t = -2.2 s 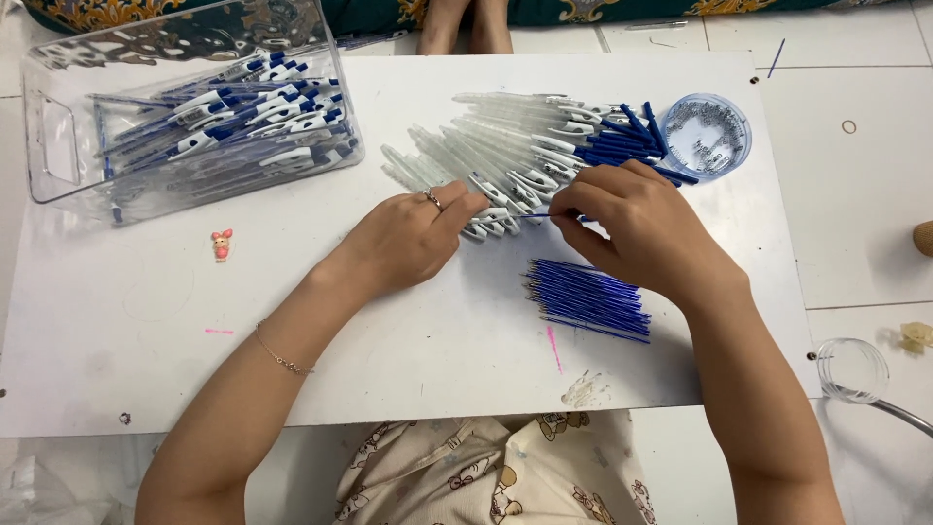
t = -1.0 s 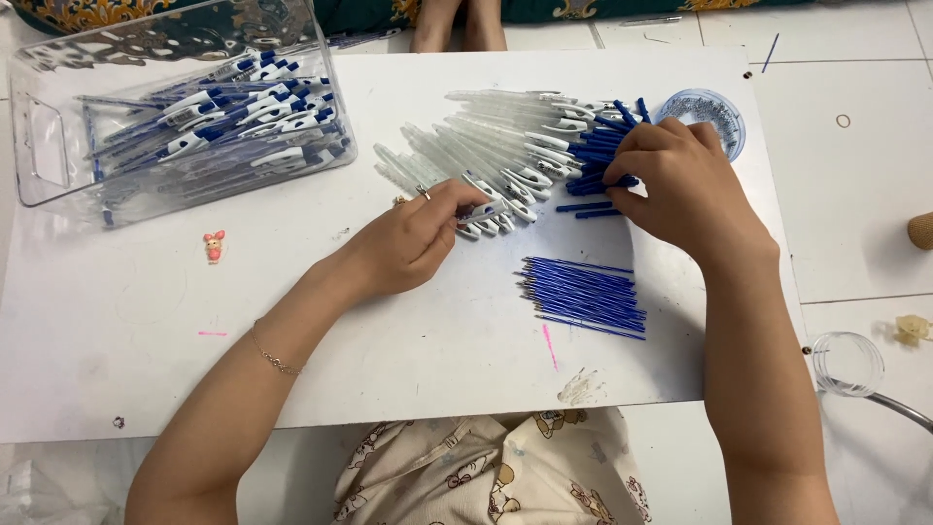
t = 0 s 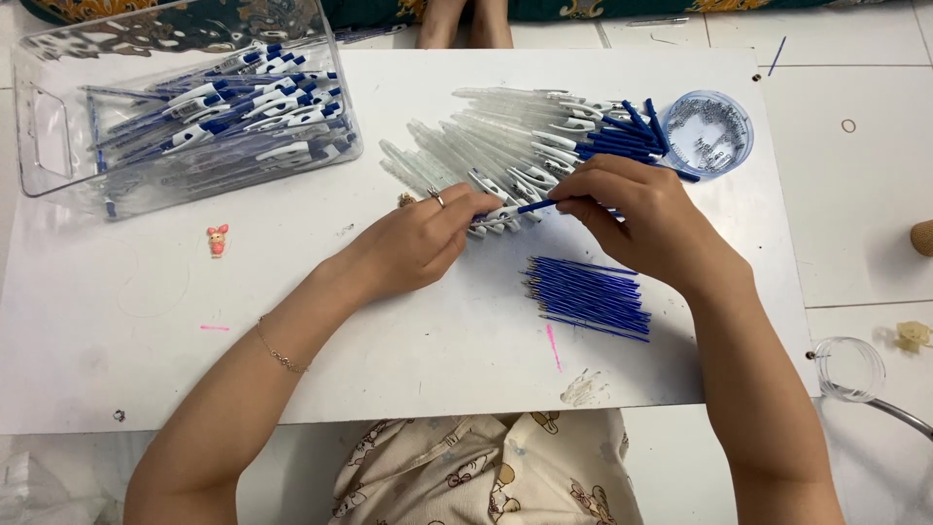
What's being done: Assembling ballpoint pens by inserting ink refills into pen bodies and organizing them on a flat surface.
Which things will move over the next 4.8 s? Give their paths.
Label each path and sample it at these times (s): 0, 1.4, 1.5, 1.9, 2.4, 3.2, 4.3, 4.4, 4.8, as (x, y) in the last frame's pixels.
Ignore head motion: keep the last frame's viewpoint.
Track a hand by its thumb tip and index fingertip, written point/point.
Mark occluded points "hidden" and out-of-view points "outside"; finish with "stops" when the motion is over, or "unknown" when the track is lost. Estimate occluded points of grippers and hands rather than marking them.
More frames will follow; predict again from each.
clear pen barrel with white clip: (475, 220) (300, 80) hidden hidden hidden hidden hidden hidden hidden
blue plastic pen plunger: (536, 206) (344, 65) hidden hidden hidden hidden hidden hidden hidden
blue plastic pen plunger: hidden hidden hidden hidden (596, 212) (601, 204) (731, 138) stops
left hand: (453, 231)/(494, 202) (283, 89)/(300, 64) (242, 90)/(258, 65) (393, 148)/(399, 147) (454, 203)/(449, 202) (461, 200)/(459, 209) (469, 213)/(471, 213) stops
right hand: (566, 203)/(560, 195) (588, 217)/(585, 211) (594, 222)/(586, 210) (587, 225)/(587, 218) (596, 223)/(597, 210) (588, 207)/(592, 200) (710, 135)/(717, 133) (714, 126)/(723, 133) (699, 126)/(708, 111)

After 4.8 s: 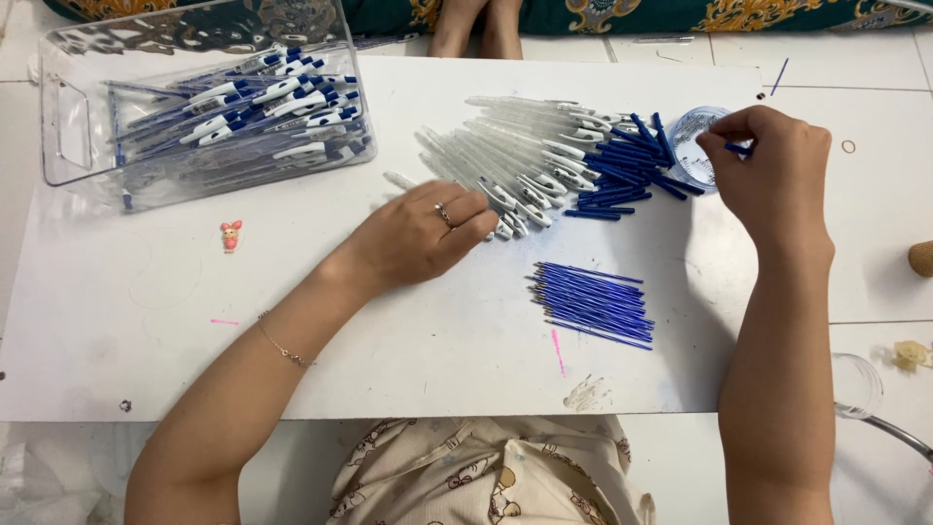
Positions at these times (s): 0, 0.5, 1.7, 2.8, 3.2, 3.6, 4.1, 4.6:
clear pen barrel with white clip: hidden (496, 245) (488, 244) (463, 320) (462, 259) (451, 281) (477, 276) (482, 271)
blue plastic pen plunger: (738, 149) (578, 251) (579, 257) (592, 250) (590, 287) (599, 288) (597, 278) hidden
left hand: (480, 219)/(485, 218) (524, 258)/(521, 233) (512, 243)/(523, 223) (444, 344)/(474, 325) (515, 281)/(481, 266) (517, 270)/(493, 254) (523, 296)/(541, 269) (517, 271)/(532, 238)
right hand: (707, 140)/(716, 126) (528, 237)/(529, 236) (528, 234)/(524, 195) (564, 229)/(545, 225) (520, 271)/(503, 254) (531, 265)/(521, 261) (527, 255)/(518, 254) (525, 270)/(509, 248)

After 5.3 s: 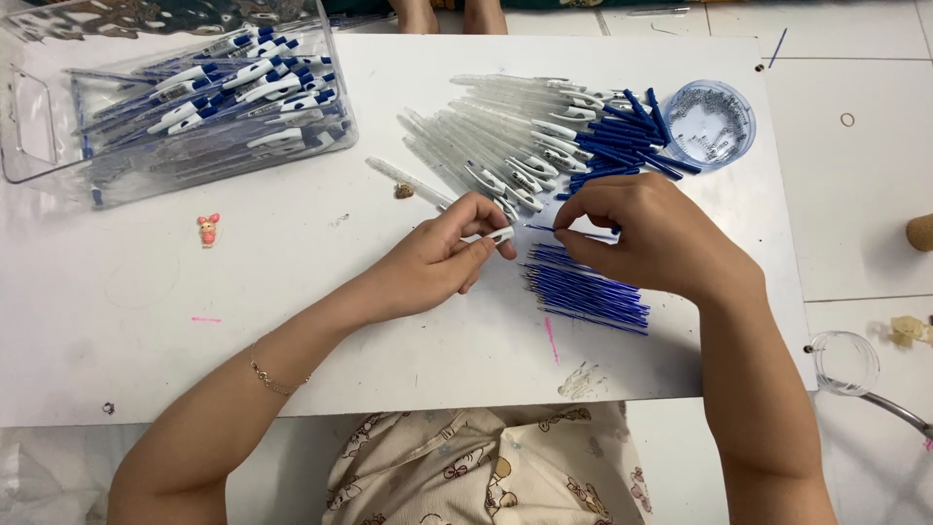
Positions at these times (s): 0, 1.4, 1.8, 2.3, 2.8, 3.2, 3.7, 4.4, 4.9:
clear pen barrel with white clip: (475, 244) (469, 220) (474, 250) (475, 239) (484, 244) (331, 89) hidden hidden hidden
clear pen barrel with white clip: (420, 187) (420, 187) (420, 187) (420, 187) (420, 187) (420, 187) (420, 187) (466, 213) (463, 214)
thin blue ink refill: (569, 232) hidden (456, 258) (455, 253) hidden hidden hidden hidden hidden
blue plastic pen plunger: hidden (562, 202) (529, 227) (540, 212) (526, 233) (376, 92) hidden hidden hidden
left hand: (481, 239)/(502, 226) (475, 231)/(489, 209) (498, 255)/(512, 233) (497, 245)/(525, 209) (497, 249)/(514, 213) (351, 86)/(366, 78) (423, 169)/(422, 151) (476, 211)/(456, 202) (478, 213)/(455, 205)
right hand: (568, 235)/(564, 230) (568, 200)/(537, 158) (553, 214)/(505, 179) (562, 206)/(554, 188) (521, 238)/(535, 248) (608, 164)/(585, 151) (568, 177)/(552, 165) (537, 207)/(521, 204) (580, 263)/(563, 246)

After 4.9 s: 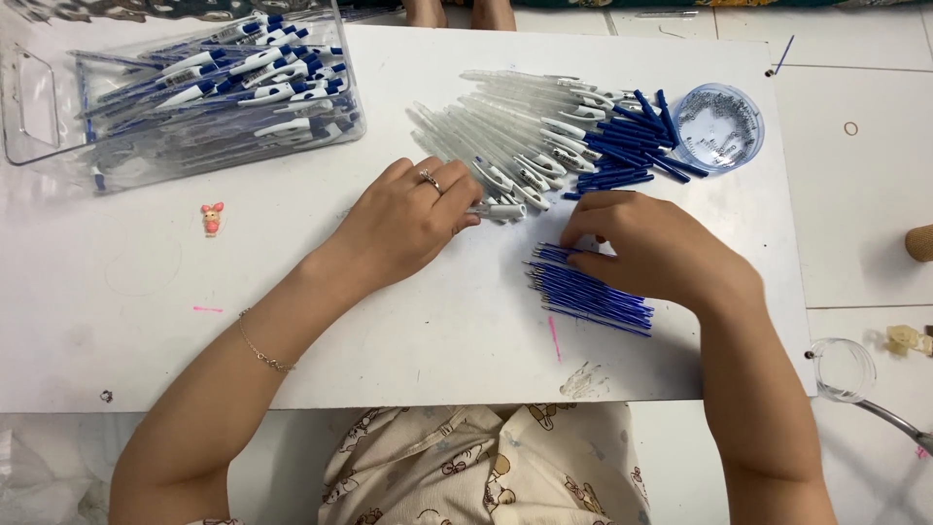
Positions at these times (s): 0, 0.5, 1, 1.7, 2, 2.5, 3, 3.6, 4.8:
thin blue ink refill: (571, 251) (564, 218) (552, 213) (466, 193) (474, 199) (477, 202) (480, 204) hidden hidden
blue plastic pen plunger: hidden hidden hidden (586, 196) (574, 192) (560, 194) (554, 197) (536, 209) hidden
left hand: (483, 210)/(460, 201) (478, 215)/(455, 208) (483, 217)/(461, 208) (467, 191)/(463, 179) (470, 198)/(462, 185) (473, 201)/(467, 190) (476, 205)/(468, 193) (491, 209)/(472, 206) (466, 196)/(482, 185)
right hand: (584, 263)/(567, 245) (578, 229)/(568, 216) (569, 211)/(568, 213) (617, 206)/(618, 195) (607, 202)/(607, 187) (600, 196)/(603, 193) (594, 203)/(592, 202) (535, 204)/(540, 203) (728, 143)/(714, 115)

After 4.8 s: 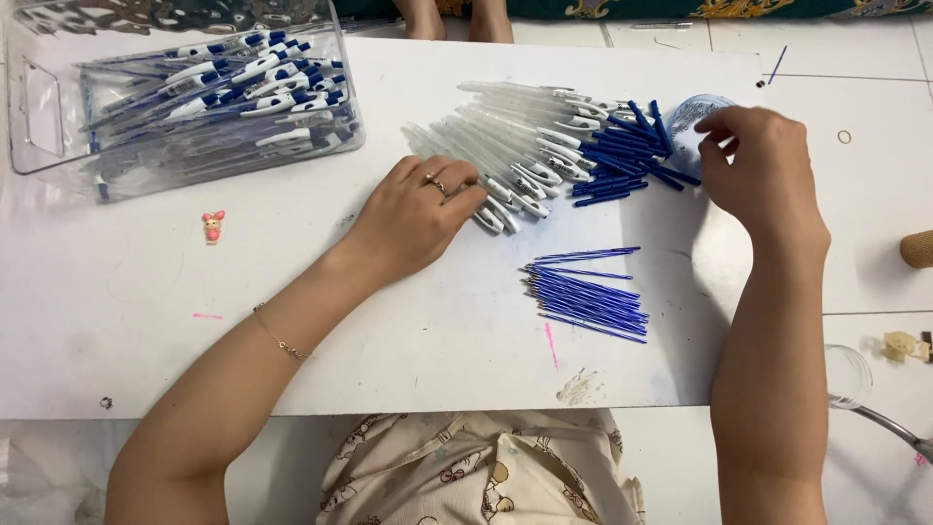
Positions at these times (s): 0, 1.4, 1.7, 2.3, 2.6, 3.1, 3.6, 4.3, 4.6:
clear pen barrel with white clip: (469, 209) (474, 216) (478, 218) (498, 220) (498, 218) (499, 225) (498, 227) (514, 233) (495, 218)
thin blue ink refill: (588, 254) (588, 254) (588, 254) (588, 254) (588, 254) (578, 244) (570, 242) (542, 230) (544, 197)
left hand: (461, 203)/(476, 192) (474, 210)/(476, 209) (476, 209)/(477, 207) (489, 221)/(503, 203) (490, 225)/(505, 202) (490, 225)/(504, 207) (491, 225)/(502, 210) (502, 232)/(509, 222) (492, 222)/(503, 203)
right hand: (716, 150)/(702, 123) (574, 220)/(557, 214) (566, 206)/(553, 203) (548, 206)/(540, 201) (559, 228)/(549, 201) (571, 262)/(569, 255) (555, 254)/(562, 244) (554, 234)/(551, 231) (643, 144)/(627, 155)

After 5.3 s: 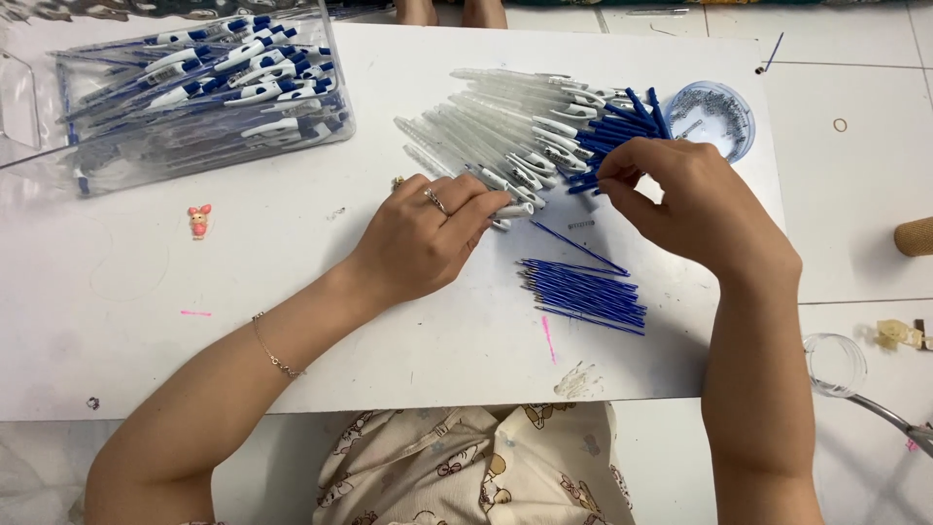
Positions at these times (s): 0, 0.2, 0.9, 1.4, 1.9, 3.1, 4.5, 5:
clear pen barrel with white clip: hidden hidden hidden hidden hidden (455, 186) (493, 220) (487, 213)
blue plastic pen plunger: (586, 187) (552, 212) (590, 188) (555, 193) (548, 201) hidden hidden hidden
small metal spring: (582, 225) (582, 225) (582, 225) (582, 225) (582, 225) (589, 235) (534, 215) hidden
left hand: (482, 212)/(505, 189) (478, 205)/(497, 185) (480, 205)/(498, 188) (483, 208)/(500, 184) (483, 204)/(498, 189) (361, 89)/(353, 96) (495, 222)/(496, 206) (493, 210)/(490, 202)
right hand: (616, 191)/(608, 175) (599, 199)/(590, 187) (609, 194)/(605, 181) (583, 198)/(583, 192) (571, 201)/(569, 196) (604, 236)/(592, 230) (555, 222)/(552, 218) (577, 250)/(567, 240)

